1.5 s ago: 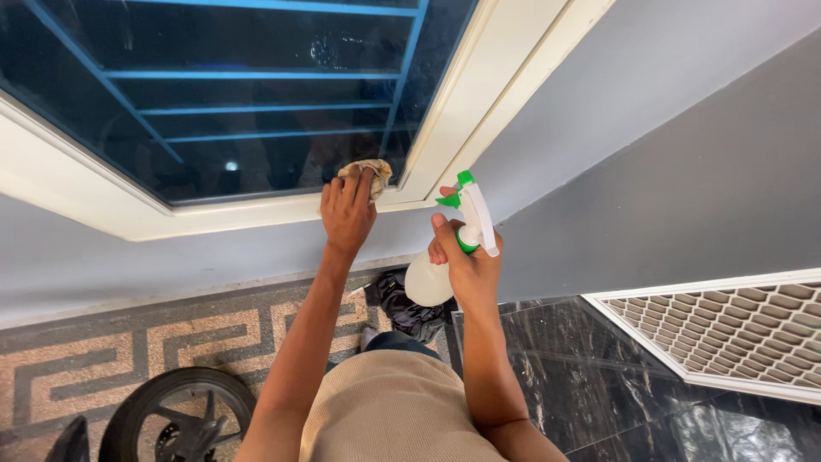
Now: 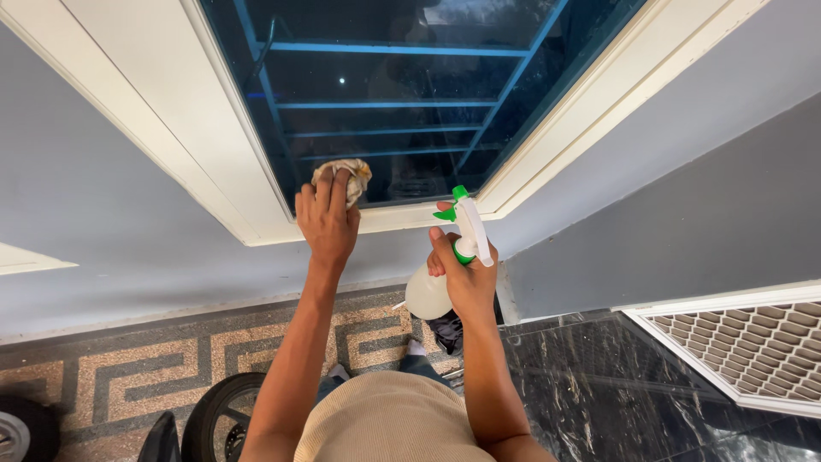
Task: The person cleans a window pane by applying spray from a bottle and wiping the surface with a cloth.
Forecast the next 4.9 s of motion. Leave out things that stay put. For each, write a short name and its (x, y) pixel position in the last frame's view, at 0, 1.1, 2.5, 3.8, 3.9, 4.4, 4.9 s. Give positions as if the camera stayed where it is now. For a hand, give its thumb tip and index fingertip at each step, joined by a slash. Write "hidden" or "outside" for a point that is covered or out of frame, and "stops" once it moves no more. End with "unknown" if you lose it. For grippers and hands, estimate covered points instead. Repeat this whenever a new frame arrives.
crumpled white and yellow cloth: (345, 178) (393, 77) outside outside outside outside outside
white spray bottle with green nozzle: (450, 262) (472, 238) (462, 217) (471, 220) (469, 221) (500, 225) (556, 225)
left hand: (345, 202)/(343, 171) (390, 115)/(387, 60) outside outside outside outside outside
right hand: (432, 232)/(438, 206) (451, 208)/(455, 180) (440, 189)/(442, 162) (450, 192)/(451, 165) (448, 193)/(449, 166) (481, 195)/(482, 170) (539, 195)/(539, 174)

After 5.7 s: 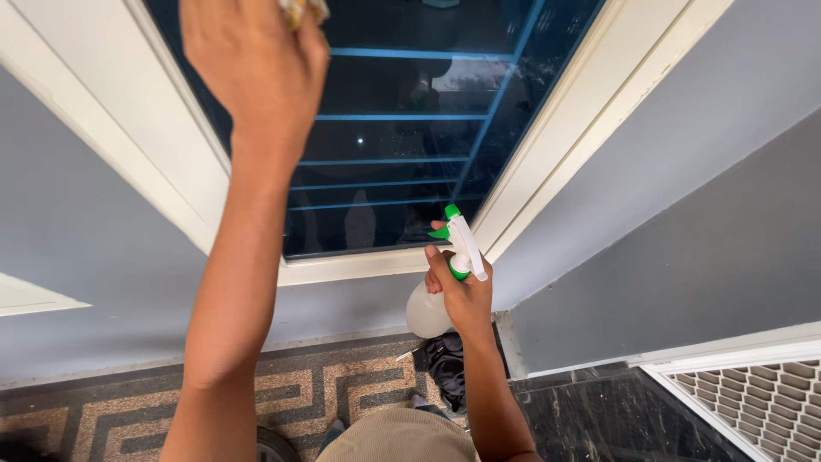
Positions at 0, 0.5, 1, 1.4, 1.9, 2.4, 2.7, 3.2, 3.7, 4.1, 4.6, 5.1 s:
crumpled white and yellow cloth: (301, 10) (280, 5) (532, 9) (557, 72) (530, 32) (212, 16) (187, 45) (310, 64) (347, 102) (407, 131) (485, 161) (577, 46)
white spray bottle with green nozzle: (446, 277) (430, 278) (489, 281) (525, 294) (526, 301) (441, 284) (399, 286) (386, 288) (417, 291) (457, 297) (502, 305) (510, 294)
left hand: (292, 17)/outside (274, 20)/outside (493, 7)/outside (534, 98)/(567, 57) (487, 49)/outside (204, 14)/outside (202, 89)/(150, 20) (308, 104)/(292, 51) (345, 134)/(335, 90) (401, 159)/(403, 118) (474, 182)/(496, 144) (518, 74)/(559, 14)
right hand: (429, 248)/(432, 226) (411, 251)/(417, 227) (471, 252)/(475, 228) (509, 265)/(512, 243) (511, 272)/(514, 248) (422, 256)/(426, 232) (377, 259)/(384, 231) (367, 261)/(372, 234) (397, 264)/(402, 237) (438, 269)/(442, 244) (484, 277)/(487, 249) (494, 266)/(500, 240)

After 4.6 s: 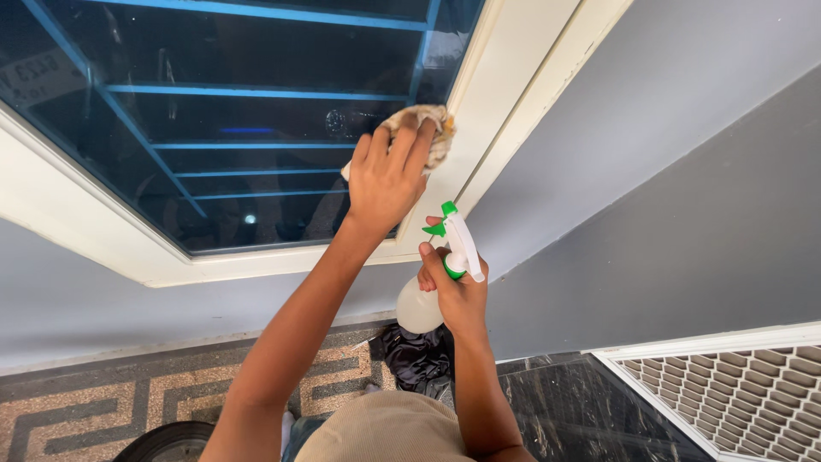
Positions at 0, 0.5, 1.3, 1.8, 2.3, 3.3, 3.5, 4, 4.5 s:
crumpled white and yellow cloth: (421, 132) (493, 13) outside outside outside (146, 165) (83, 79) (167, 193) (219, 241)
white spray bottle with green nozzle: (441, 273) (450, 263) (345, 248) (293, 246) (284, 252) (289, 265) (281, 267) (273, 273) (295, 282)
left hand: (413, 154)/(429, 114) (442, 41)/outside (115, 24)/outside (100, 44)/outside outside (159, 186)/(124, 149) (110, 130)/(48, 74) (171, 205)/(145, 181) (217, 255)/(206, 236)
right hand: (423, 247)/(428, 220) (433, 236)/(440, 212) (323, 222)/(330, 194) (266, 220)/(274, 190) (257, 226)/(269, 196) (264, 237)/(271, 207) (255, 243)/(261, 214) (247, 252)/(253, 221) (272, 259)/(278, 231)

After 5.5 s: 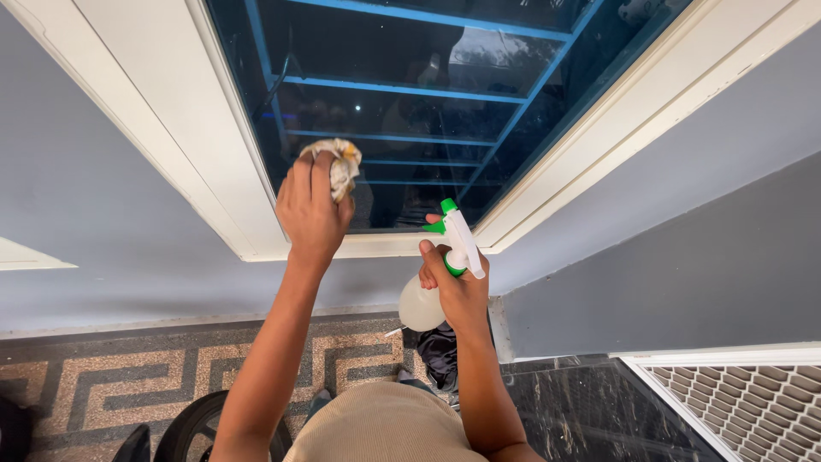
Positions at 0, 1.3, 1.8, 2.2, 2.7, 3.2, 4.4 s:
crumpled white and yellow cloth: (336, 164) (370, 211) (373, 220) (392, 218) (414, 177) (441, 211) (565, 1)
white spray bottle with green nozzle: (443, 269) (483, 277) (493, 274) (505, 273) (517, 275) (514, 270) (522, 265)
left hand: (337, 182)/(327, 152) (370, 227)/(368, 206) (373, 232)/(370, 215) (392, 235)/(391, 214) (413, 188)/(410, 170) (435, 228)/(444, 203) (512, 44)/outside
right hand: (423, 244)/(427, 217) (465, 251)/(469, 226) (475, 249)/(478, 224) (487, 248)/(491, 222) (500, 248)/(505, 222) (497, 243)/(500, 217) (504, 236)/(506, 211)

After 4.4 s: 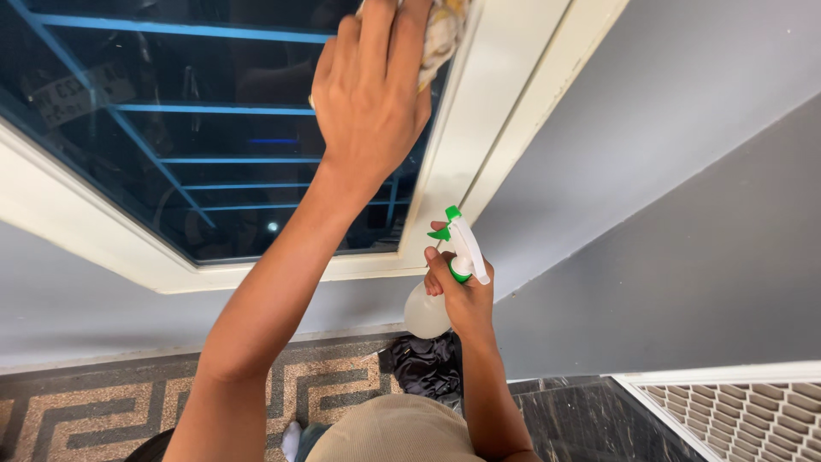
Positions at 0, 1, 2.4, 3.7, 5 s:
crumpled white and yellow cloth: (432, 32) outside outside (88, 52) (230, 42)
white spray bottle with green nozzle: (448, 277) (335, 247) (450, 264) (306, 273) (341, 270)
left hand: (399, 72)/(409, 10) (11, 17)/outside (426, 18)/outside (104, 96)/(42, 29) (232, 84)/(201, 20)
right hand: (429, 251)/(431, 226) (313, 223)/(318, 196) (432, 238)/(434, 215) (283, 247)/(289, 219) (319, 244)/(327, 218)

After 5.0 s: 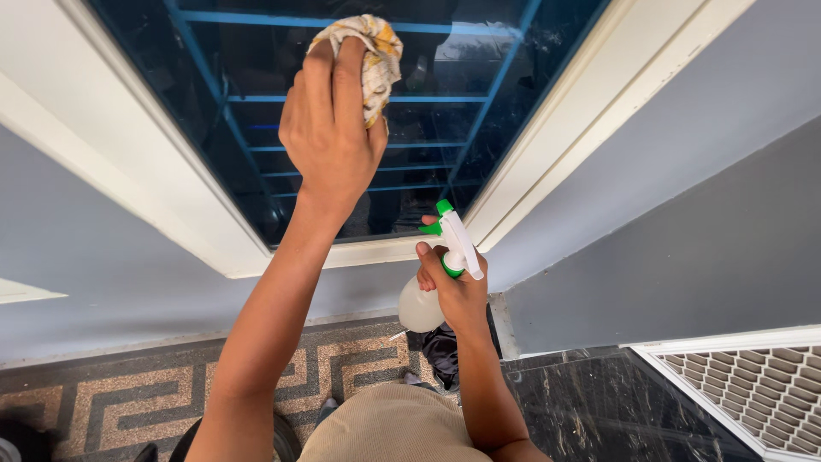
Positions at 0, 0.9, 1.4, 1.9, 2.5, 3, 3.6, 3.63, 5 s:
crumpled white and yellow cloth: (366, 58) (627, 31) (626, 15) (681, 3) (513, 26) (300, 49) (289, 141) (294, 144) (485, 231)
white spray bottle with green nozzle: (441, 271) (547, 268) (573, 271) (576, 262) (515, 265) (444, 272) (417, 287) (419, 288) (601, 300)
left hand: (356, 96)/(352, 39) (576, 58)/outside (600, 23)/outside (649, 3)/outside (476, 69)/(506, 2) (293, 80)/(275, 11) (294, 164)/(277, 125) (299, 166)/(282, 129) (475, 244)/(488, 223)
right hand: (421, 246)/(424, 220) (527, 242)/(528, 219) (555, 244)/(556, 219) (561, 236)/(561, 213) (497, 240)/(499, 216) (422, 246)/(425, 220) (398, 261)/(402, 234) (399, 262)/(404, 235) (583, 273)/(584, 248)

